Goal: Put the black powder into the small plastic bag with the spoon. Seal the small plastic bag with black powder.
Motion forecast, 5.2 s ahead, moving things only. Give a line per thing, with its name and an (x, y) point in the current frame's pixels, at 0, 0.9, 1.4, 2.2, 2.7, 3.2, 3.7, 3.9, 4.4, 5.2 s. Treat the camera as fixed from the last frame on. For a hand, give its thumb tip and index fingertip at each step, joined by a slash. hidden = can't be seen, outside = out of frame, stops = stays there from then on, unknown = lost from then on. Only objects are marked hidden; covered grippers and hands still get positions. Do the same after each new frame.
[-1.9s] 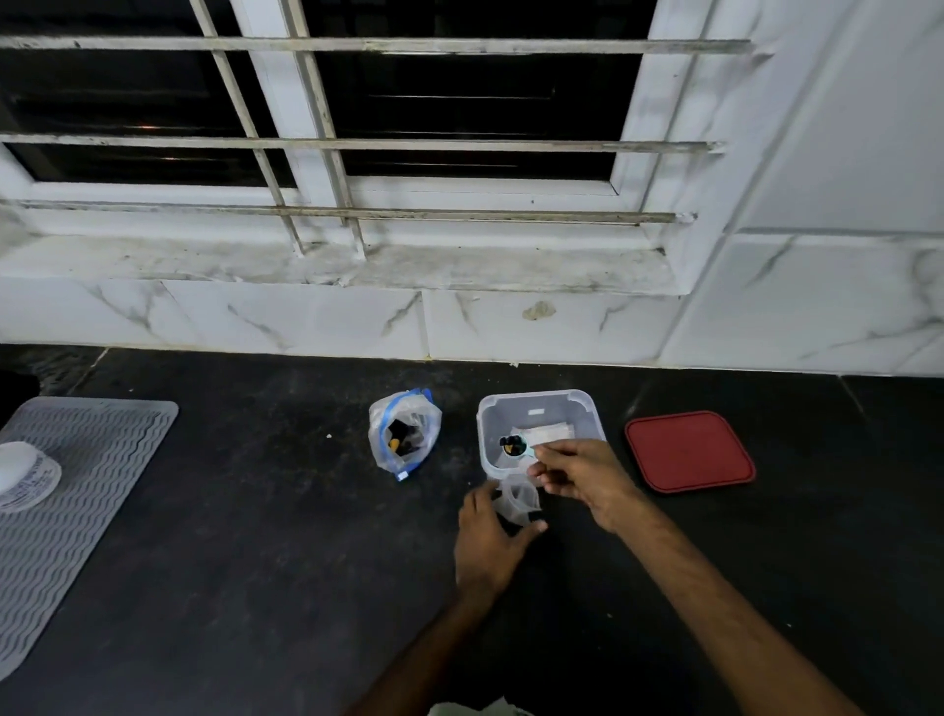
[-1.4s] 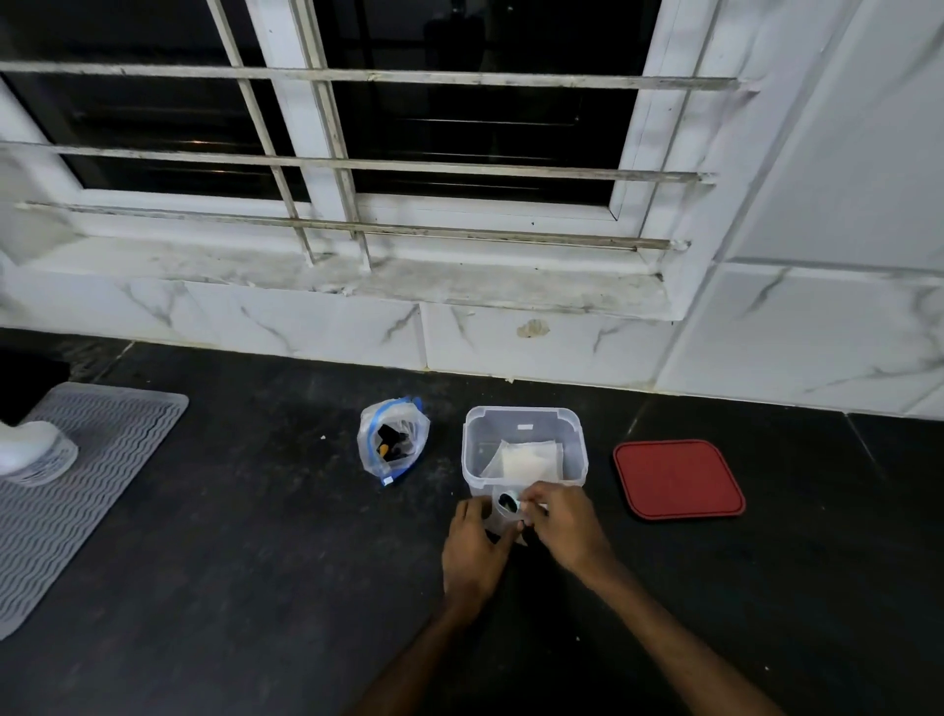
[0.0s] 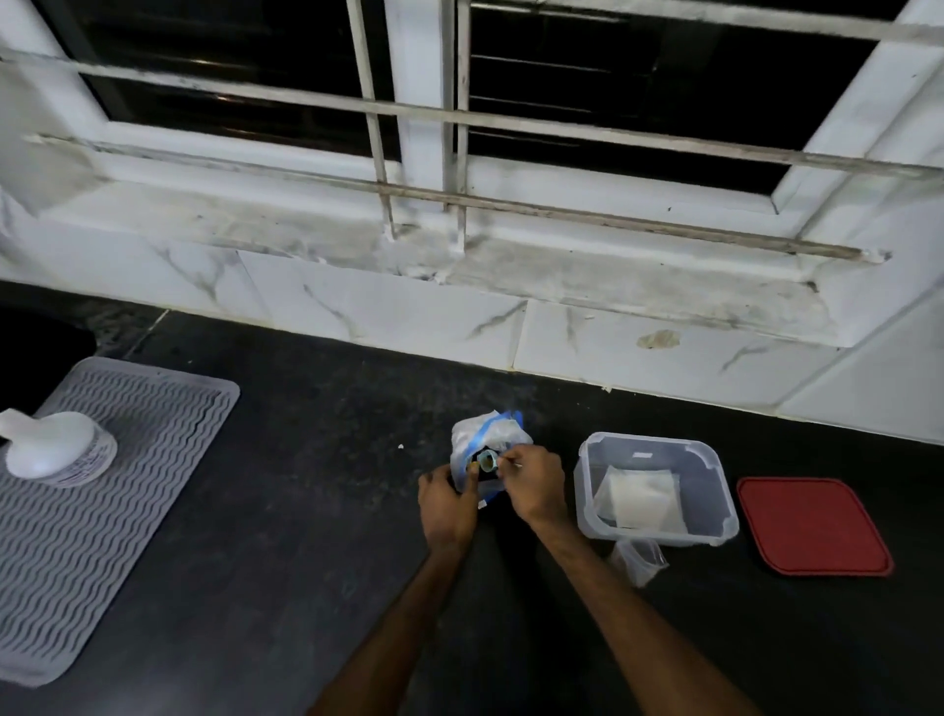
light blue measuring spoon: (494, 461) (507, 473) (675, 541) (688, 583) (694, 583) (715, 601) (743, 623) stops
blue-zip bag of black powder: (488, 452) (485, 454) (468, 456) stops
small clear plastic bag: (637, 561) (637, 561) (624, 564) (636, 576) (652, 586) (636, 586) (606, 541) (604, 542) (628, 527) (638, 522)
left hand: (475, 469)/(465, 477) (470, 474)/(454, 462) (650, 596)/(616, 556) (664, 602)/(636, 555) (655, 574)/(643, 551) (630, 572)/(631, 571) (585, 508)/(593, 516) (583, 508)/(589, 517) (614, 503)/(618, 508) (658, 541)/(643, 505)
right hand: (502, 464)/(497, 467) (516, 478)/(508, 483) (682, 545)/(672, 544) (683, 587)/(678, 570) (701, 579)/(692, 579) (722, 603)/(721, 599) (635, 548)/(637, 538) (632, 531)/(636, 536) (634, 508)/(633, 499) (653, 488)/(659, 494)

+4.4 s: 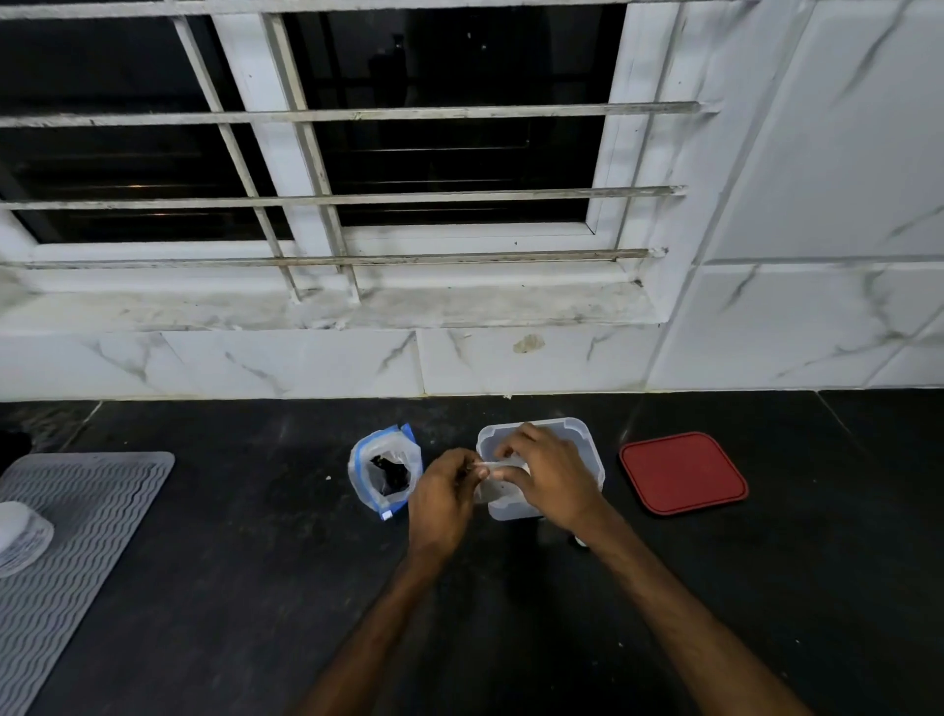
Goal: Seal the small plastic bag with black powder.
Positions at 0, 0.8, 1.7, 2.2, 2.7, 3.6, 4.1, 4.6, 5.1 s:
small clear plastic bag: (497, 484) (506, 478) (498, 476) (504, 473) (505, 491) (514, 525) stops
small clear plastic bag: hidden hidden hidden hidden hidden hidden hidden (509, 449) (489, 470)
left hand: (482, 466)/(484, 468) (518, 488)/(509, 466) (480, 453)/(478, 448) (485, 454)/(484, 455) (485, 476)/(483, 477) (492, 509)/(486, 497) (447, 472)/(447, 462) (485, 446)/(487, 457) (472, 454)/(477, 458)
right hand: (494, 465)/(497, 460) (510, 448)/(515, 451) (497, 454)/(501, 452) (503, 456)/(510, 449) (525, 480)/(528, 481) (537, 455)/(540, 453) (508, 475)/(509, 470) (522, 430)/(524, 416) (480, 461)/(488, 447)

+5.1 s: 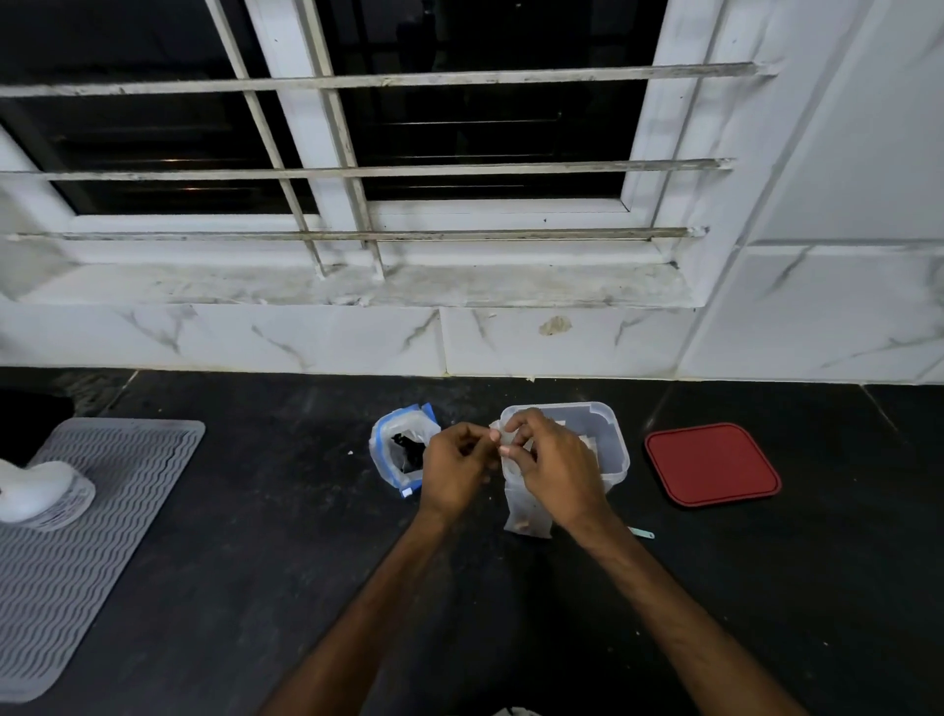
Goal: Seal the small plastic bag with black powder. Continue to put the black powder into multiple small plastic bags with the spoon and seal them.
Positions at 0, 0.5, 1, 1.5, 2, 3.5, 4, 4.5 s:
light blue measuring spoon: (634, 531) (634, 531) (634, 531) (634, 531) (634, 531) (634, 531) (625, 523) (681, 481)
small clear plastic bag: (510, 453) (495, 459) (500, 454) (496, 444) (484, 444) (507, 520) (510, 522) (509, 531)
left hand: (494, 436)/(499, 440) (476, 444)/(472, 456) (484, 440)/(477, 443) (506, 455)/(489, 429) (503, 460)/(476, 407) (528, 518)/(512, 494) (545, 526)/(484, 489) (502, 518)/(453, 487)
right hand: (501, 444)/(510, 430) (509, 434)/(518, 435) (516, 450)/(510, 429) (494, 462)/(501, 435) (487, 450)/(487, 463) (596, 462)/(599, 478) (628, 535)/(629, 522) (686, 496)/(675, 494)

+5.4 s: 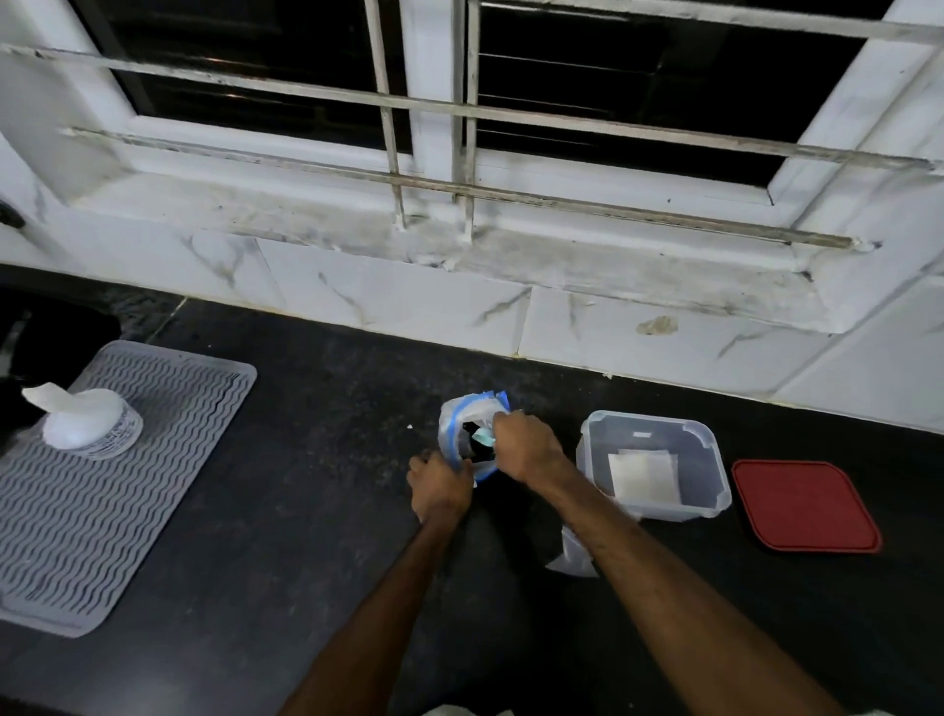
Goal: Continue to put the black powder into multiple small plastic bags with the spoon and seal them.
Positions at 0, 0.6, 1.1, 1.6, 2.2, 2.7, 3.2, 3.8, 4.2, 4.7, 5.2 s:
light blue measuring spoon: (485, 437) (507, 439) (503, 436) hidden hidden (504, 444) (583, 490) (639, 556) (630, 555) (633, 523) (487, 440)
blue-zip bag of black powder: (472, 434) (496, 429) (496, 429) (489, 432) (487, 434) (483, 434) (489, 441) (489, 441) (489, 441) (489, 441) (453, 434)
left hand: (465, 455)/(437, 458) (480, 454)/(463, 439) (484, 451)/(482, 449) (472, 432)/(468, 431) (482, 448)/(475, 450) (465, 439)/(450, 438) (578, 535)/(525, 483) (620, 552)/(591, 529) (614, 553)/(585, 520) (598, 551)/(553, 496) (482, 461)/(420, 478)
right hand: (497, 443)/(499, 425) (500, 449)/(513, 451) (492, 436)/(501, 444) (495, 439)/(502, 447) (501, 446)/(500, 458) (507, 453)/(501, 463) (580, 475)/(565, 496) (628, 543)/(627, 541) (625, 546)/(614, 523) (632, 507)/(618, 525) (499, 444)/(501, 441)

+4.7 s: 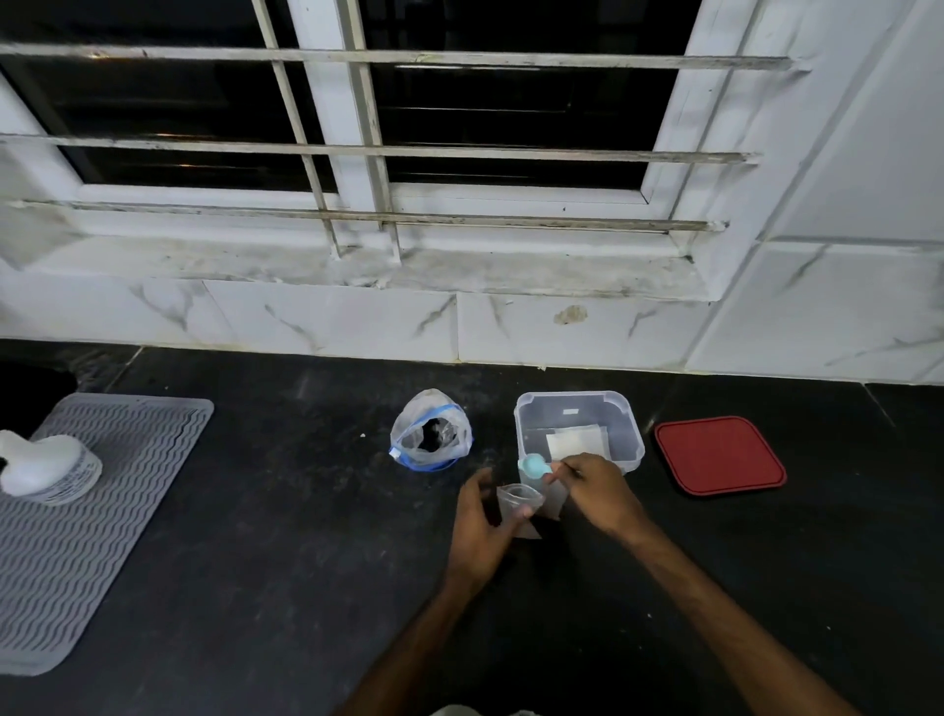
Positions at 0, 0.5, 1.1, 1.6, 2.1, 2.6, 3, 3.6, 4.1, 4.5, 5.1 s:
light blue measuring spoon: (543, 468) (427, 428) (424, 408) (430, 434) (430, 435) (429, 436) (484, 440) (537, 500) (552, 492) (562, 484) (391, 431)
blue-zip bag of black powder: (431, 431) (401, 433) (420, 425) (418, 440) (426, 449) (416, 445) (390, 445) stops
small clear plastic bag: (519, 509) (505, 513) (505, 513) (505, 513) (505, 513) (505, 513) (505, 513) (528, 521) (539, 518) (536, 513) (511, 485)
left hand: (530, 509)/(491, 472) (427, 452)/(374, 478) (404, 461)/(401, 459) (402, 432)/(404, 444) (416, 445)/(420, 447) (405, 437)/(399, 442) (456, 468)/(434, 454) (535, 535)/(521, 513) (541, 538)/(524, 502) (528, 526)/(495, 486) (383, 465)/(367, 472)
right hand: (553, 465)/(544, 483) (437, 430)/(441, 430) (434, 416)/(436, 413) (441, 429)/(445, 431) (439, 436)/(450, 447) (440, 435)/(433, 449) (496, 437)/(489, 455) (545, 494)/(551, 506) (559, 492)/(553, 485) (570, 485)/(564, 486) (398, 434)/(397, 429)

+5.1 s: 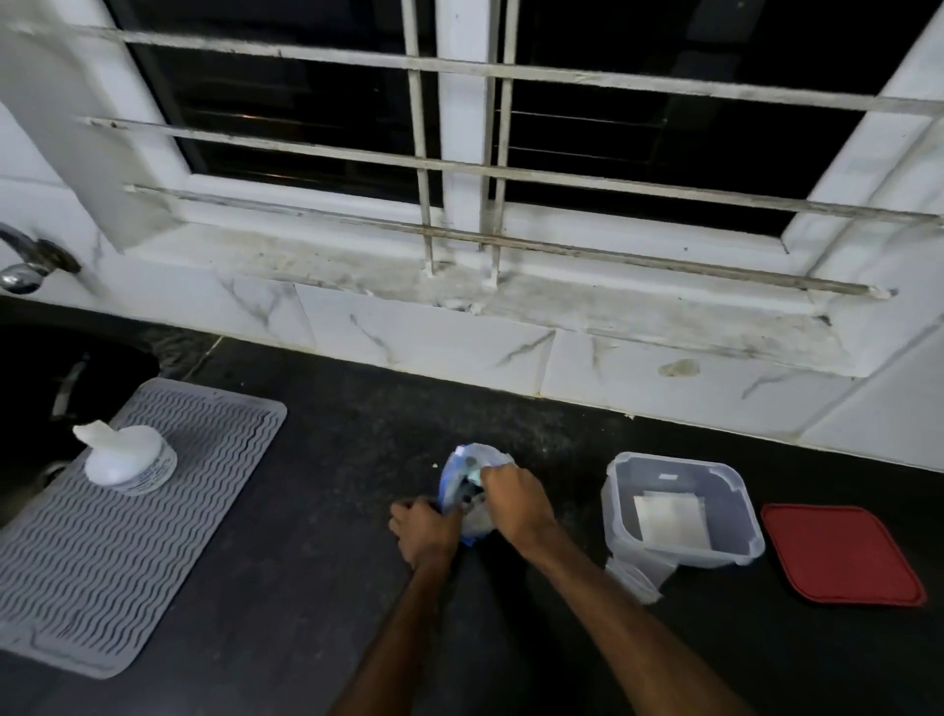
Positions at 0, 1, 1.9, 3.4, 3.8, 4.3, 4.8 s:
light blue measuring spoon: (476, 477) hidden (530, 498) (661, 585) (679, 583) (715, 591) hidden
blue-zip bag of black powder: (470, 490) (504, 491) (509, 500) (501, 499) stops
small clear plastic bag: (633, 582) (633, 582) (633, 582) (663, 621) (661, 624) (667, 614) (730, 617)
left hand: (459, 507)/(440, 511) (472, 489)/(478, 470) (489, 490)/(473, 468) (642, 617)/(629, 580) (624, 599)/(628, 583) (619, 581)/(620, 578) (653, 551)/(654, 555)
right hand: (486, 483)/(481, 475) (525, 488)/(523, 497) (543, 498)/(536, 504) (669, 593)/(660, 579) (696, 586)/(684, 586) (728, 597)/(724, 594) (716, 564)/(716, 547)

